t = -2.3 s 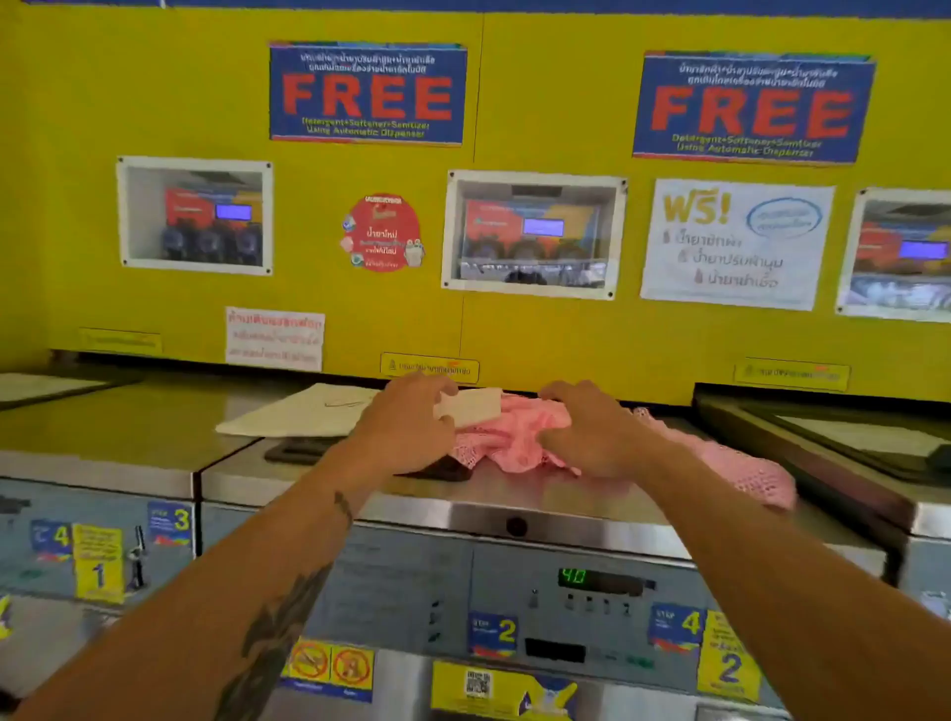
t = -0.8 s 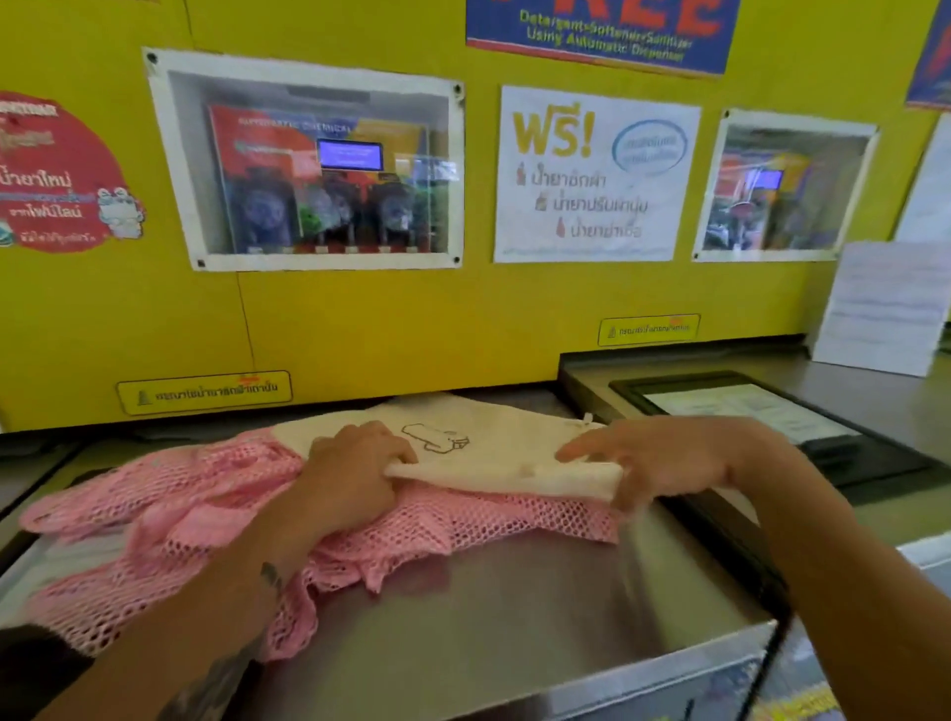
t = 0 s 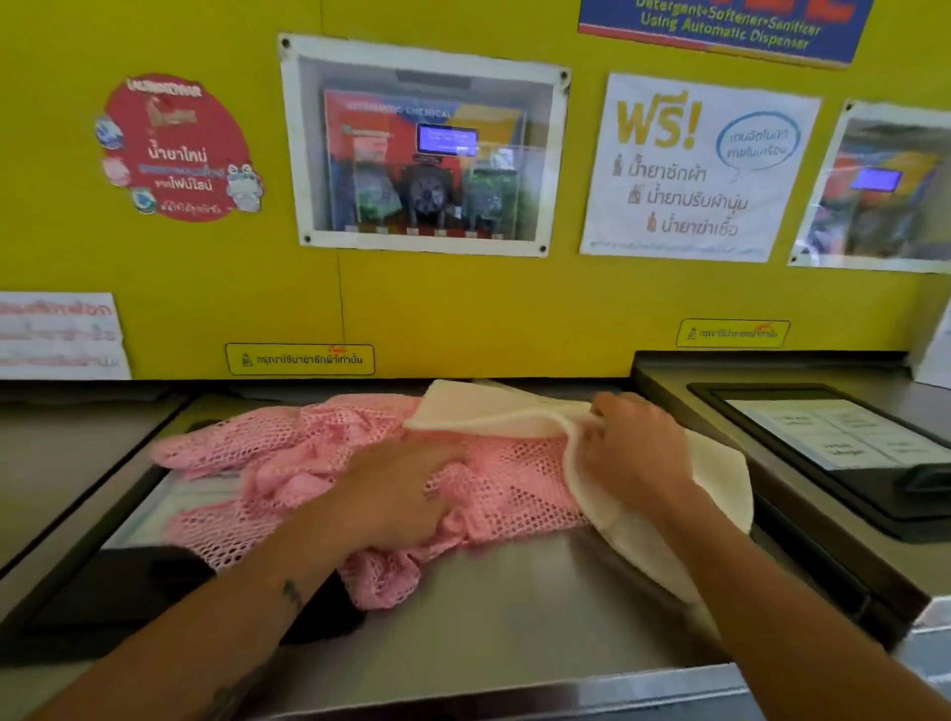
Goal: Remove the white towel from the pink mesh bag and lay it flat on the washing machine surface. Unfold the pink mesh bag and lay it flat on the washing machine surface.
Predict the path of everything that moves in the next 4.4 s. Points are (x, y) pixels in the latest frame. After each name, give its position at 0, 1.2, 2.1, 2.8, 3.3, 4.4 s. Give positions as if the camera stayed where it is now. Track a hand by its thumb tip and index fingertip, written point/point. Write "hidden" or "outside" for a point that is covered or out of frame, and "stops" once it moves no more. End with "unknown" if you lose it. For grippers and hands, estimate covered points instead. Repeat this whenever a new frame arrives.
white cloth laundry bag (towel): (639, 483) (371, 527) stops
pink mesh bag: (267, 483) (114, 465) (204, 461) (282, 482) (270, 512) (288, 535)
pink mesh bag: (498, 491) (342, 343) (540, 427) (110, 456) stops
left hand: (463, 498)/(475, 449) (282, 414)/(289, 399) (337, 452)/(366, 457) (196, 493)/(244, 474) (138, 434)/(177, 416) (188, 489)/(205, 437)
right hand: (584, 426)/(590, 425) (523, 304)/(505, 303) (558, 416)/(561, 376) (417, 469)/(387, 422) (377, 466)/(355, 420) (373, 424)/(425, 430)

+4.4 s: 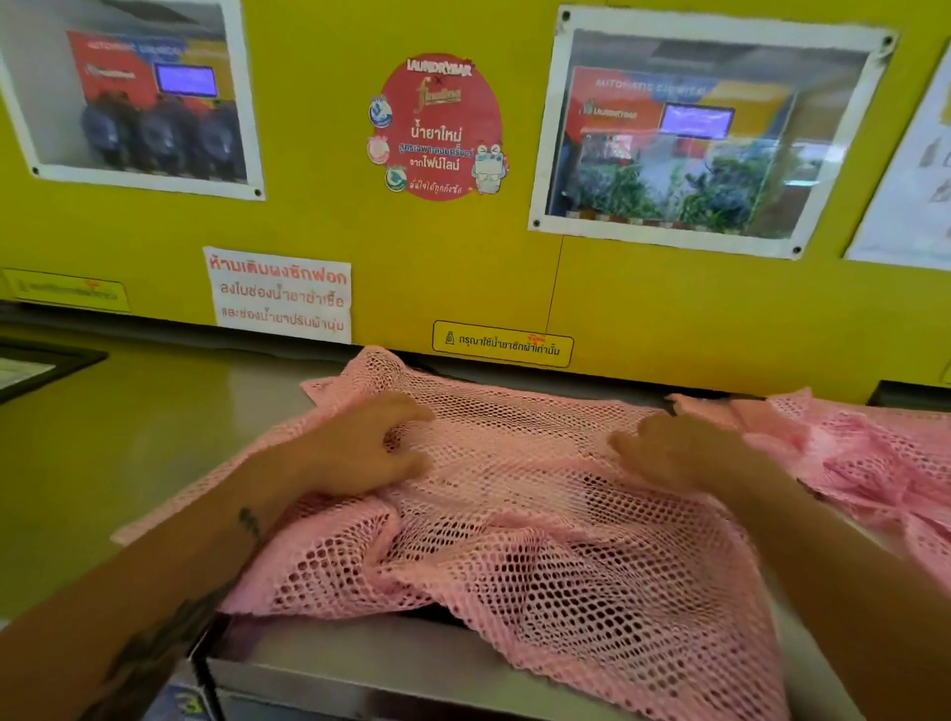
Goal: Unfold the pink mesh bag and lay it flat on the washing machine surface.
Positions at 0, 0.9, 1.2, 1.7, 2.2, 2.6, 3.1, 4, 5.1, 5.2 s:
pink mesh bag: (505, 520) (475, 517) (465, 510) (504, 495) (523, 502) (504, 483) (480, 545) (439, 554) (457, 575) (467, 561)
left hand: (438, 462)/(439, 412) (303, 475)/(290, 429) (300, 411)/(285, 442) (317, 397)/(344, 355) (342, 487)/(329, 440) (212, 508)/(244, 493) (260, 479)/(275, 449) (523, 664)/(486, 501) (527, 516)/(520, 464) (561, 517)/(555, 463)
right hand: (607, 425)/(633, 437) (507, 571)/(456, 492) (413, 478)/(399, 421) (398, 491)/(409, 428) (386, 490)/(404, 430) (377, 460)/(411, 420) (331, 589)/(335, 473) (591, 609)/(572, 507) (643, 603)/(621, 513) (692, 580)/(663, 484)

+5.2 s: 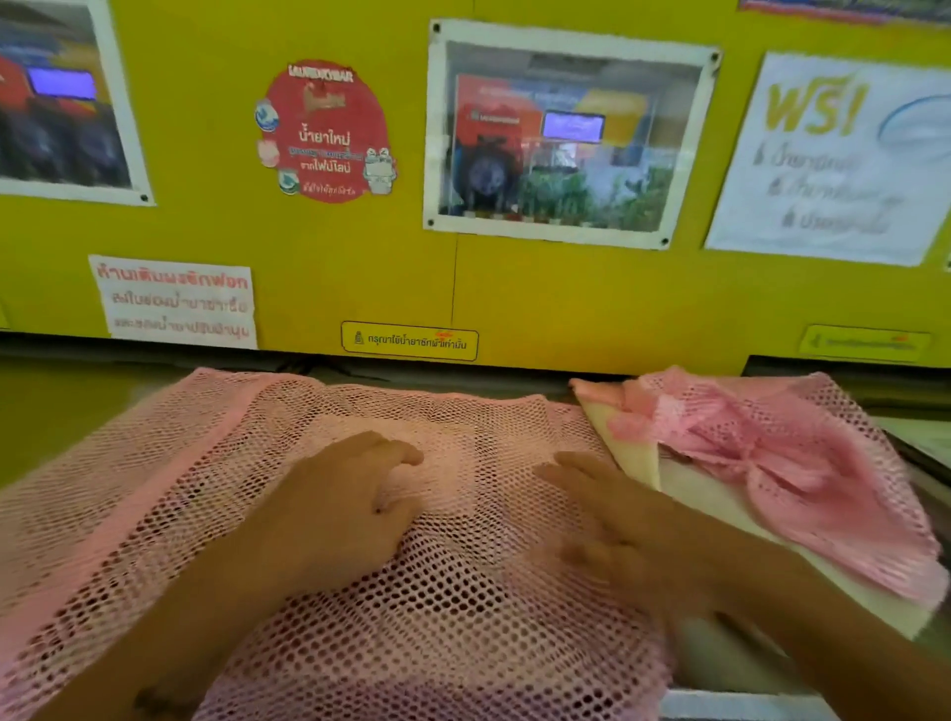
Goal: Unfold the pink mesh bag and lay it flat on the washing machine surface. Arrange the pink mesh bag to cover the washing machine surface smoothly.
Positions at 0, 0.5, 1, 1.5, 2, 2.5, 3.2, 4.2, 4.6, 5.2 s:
pink mesh bag: (364, 550) (308, 668) stops
pink mesh bag: (780, 461) (784, 468) (731, 423) (629, 465) (542, 470) (463, 467) (396, 473) (218, 494) (318, 477) (400, 471)
left hand: (430, 491)/(433, 443) (702, 421)/(684, 377) (513, 280)/(543, 296) (430, 451)/(432, 416) (353, 370)/(364, 375) (269, 377)/(284, 401) (219, 403)/(223, 419) (85, 519)/(92, 486) (294, 461)/(302, 463) (405, 480)/(430, 495)
right hand: (544, 536)/(531, 454) (728, 432)/(700, 389) (741, 370)/(748, 373) (653, 433)/(607, 426) (533, 439)/(498, 408) (493, 385)/(473, 382) (466, 379)/(473, 385) (194, 381)/(176, 376) (396, 406)/(372, 398) (542, 453)/(501, 437)

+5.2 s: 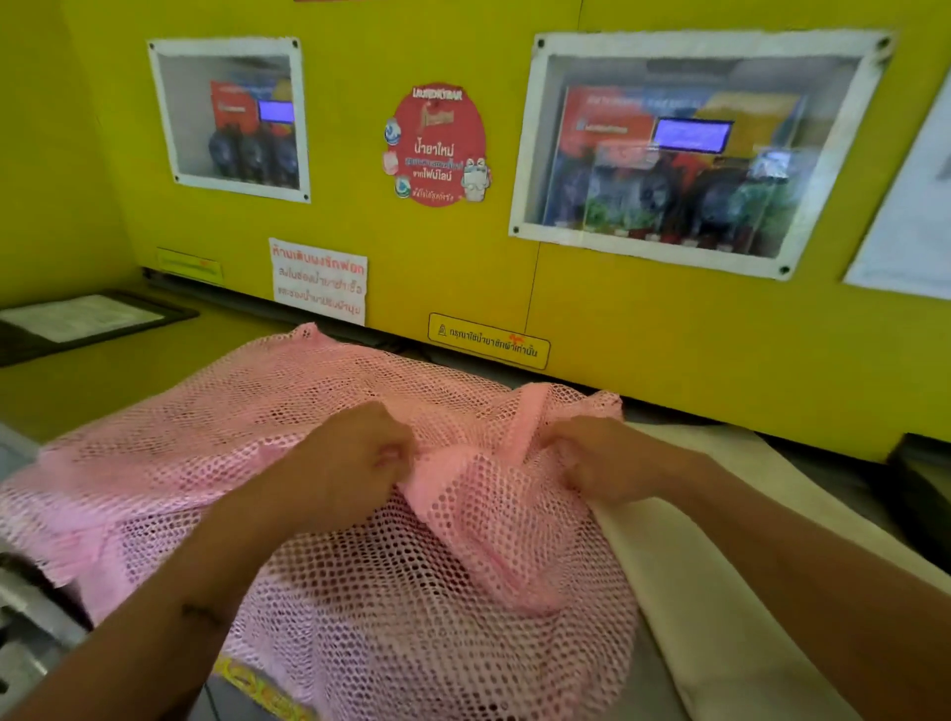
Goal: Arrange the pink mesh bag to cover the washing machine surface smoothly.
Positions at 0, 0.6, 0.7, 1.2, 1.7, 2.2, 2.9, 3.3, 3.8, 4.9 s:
pink mesh bag: (401, 446) (378, 474) (385, 469) (364, 480) (357, 503) (327, 496) (320, 445) (325, 457) (304, 492) (351, 524)
left hand: (405, 456)/(418, 474) (395, 433)/(404, 430) (384, 450)/(383, 454) (397, 505)/(375, 546) (269, 465)/(275, 475) (209, 451)/(244, 441) (160, 408)/(176, 385) (127, 367)/(148, 349) (250, 622)/(247, 648) outside/(177, 645)
right hand: (566, 474)/(534, 448) (573, 462)/(540, 461) (572, 456)/(545, 462) (496, 481)/(474, 492) (478, 458)/(453, 458) (353, 539)/(333, 543) (336, 390)/(375, 397) (323, 398)/(360, 400) (342, 507)/(324, 455) (337, 505)/(342, 446)

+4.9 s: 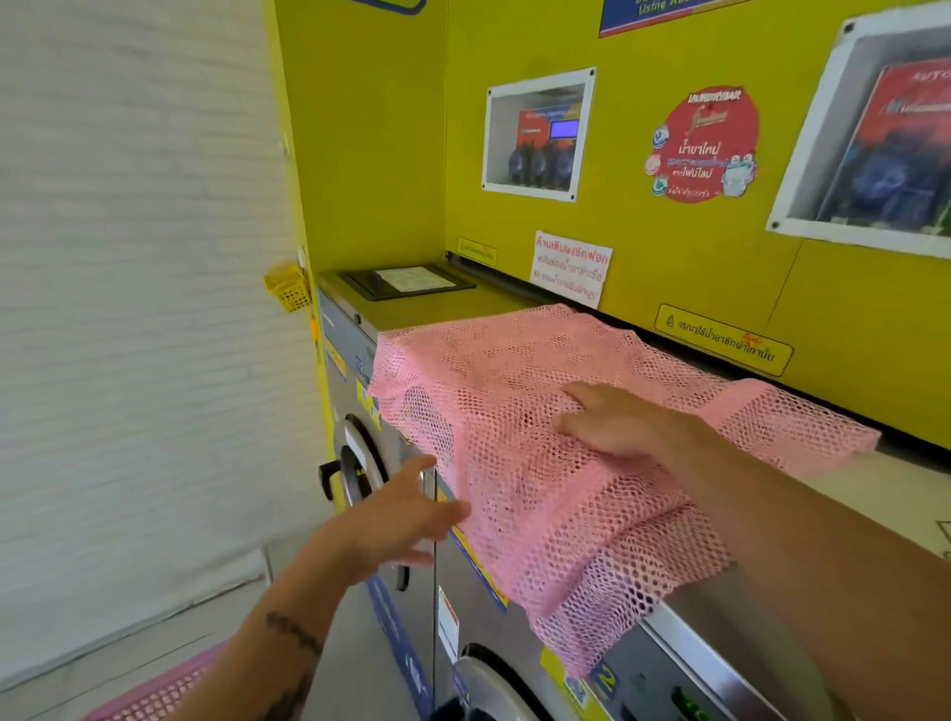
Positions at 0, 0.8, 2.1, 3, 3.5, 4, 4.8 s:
pink mesh bag: (557, 439) (547, 420) (531, 401) (565, 396) (579, 398) (594, 419) (581, 425)
left hand: (471, 517)/(446, 463) (399, 390)/(410, 377) (509, 330)/(524, 318) (645, 400)/(665, 410) (651, 464)/(639, 466) (729, 598)/(702, 535) (617, 481)/(644, 493)
right hand: (551, 420)/(561, 386) (456, 432)/(450, 421) (639, 381)/(625, 362) (788, 458)/(794, 470) (795, 455)/(801, 460) (801, 472)/(794, 455) (786, 526)/(721, 463)

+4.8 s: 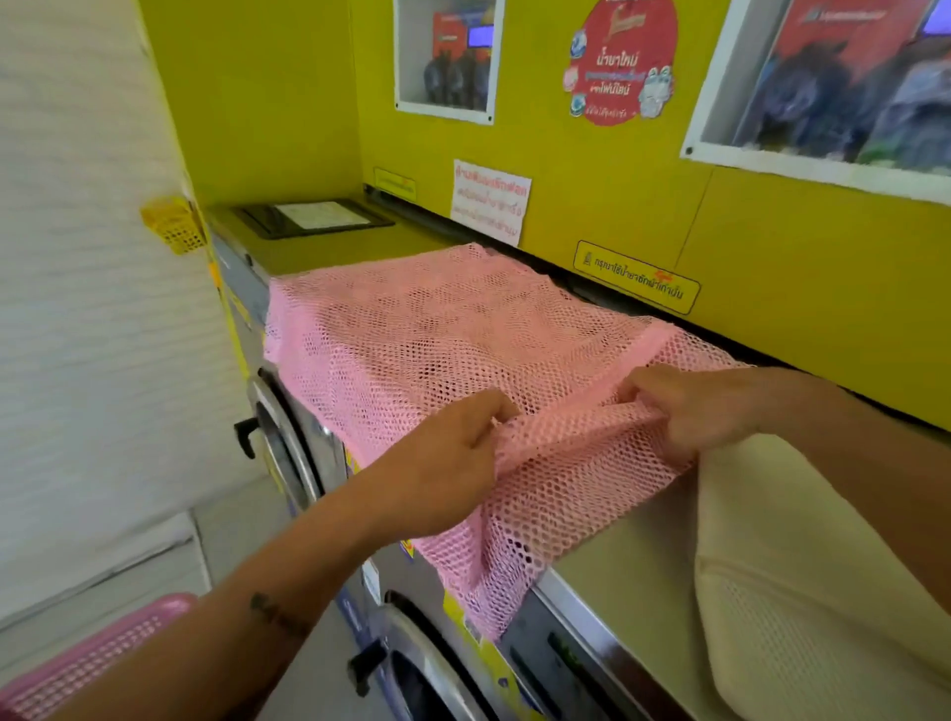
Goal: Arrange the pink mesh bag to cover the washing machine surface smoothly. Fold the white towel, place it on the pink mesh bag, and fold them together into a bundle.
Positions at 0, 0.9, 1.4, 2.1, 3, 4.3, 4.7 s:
white cloth laundry bag (towel): (817, 572) (817, 572) (817, 572) (817, 572) (817, 572) (817, 572) (911, 639)
pink mesh bag: (557, 513) (497, 631) (501, 619) (473, 360) (361, 300) (379, 297) (379, 297)
pink mesh bag: (468, 372) (463, 381) (468, 370) (371, 284) (338, 248) hidden hidden
left hand: (497, 431)/(522, 443) (541, 516)/(561, 503) (555, 496)/(580, 462) (409, 332)/(434, 335) (379, 284)/(398, 264) (473, 279)/(491, 270) (663, 427)/(696, 421)
right hand: (673, 464)/(619, 403) (681, 461)/(657, 441) (699, 449)/(652, 398) (576, 267)/(544, 217) (428, 273)/(431, 255) (593, 327)/(598, 306) (806, 482)/(775, 434)

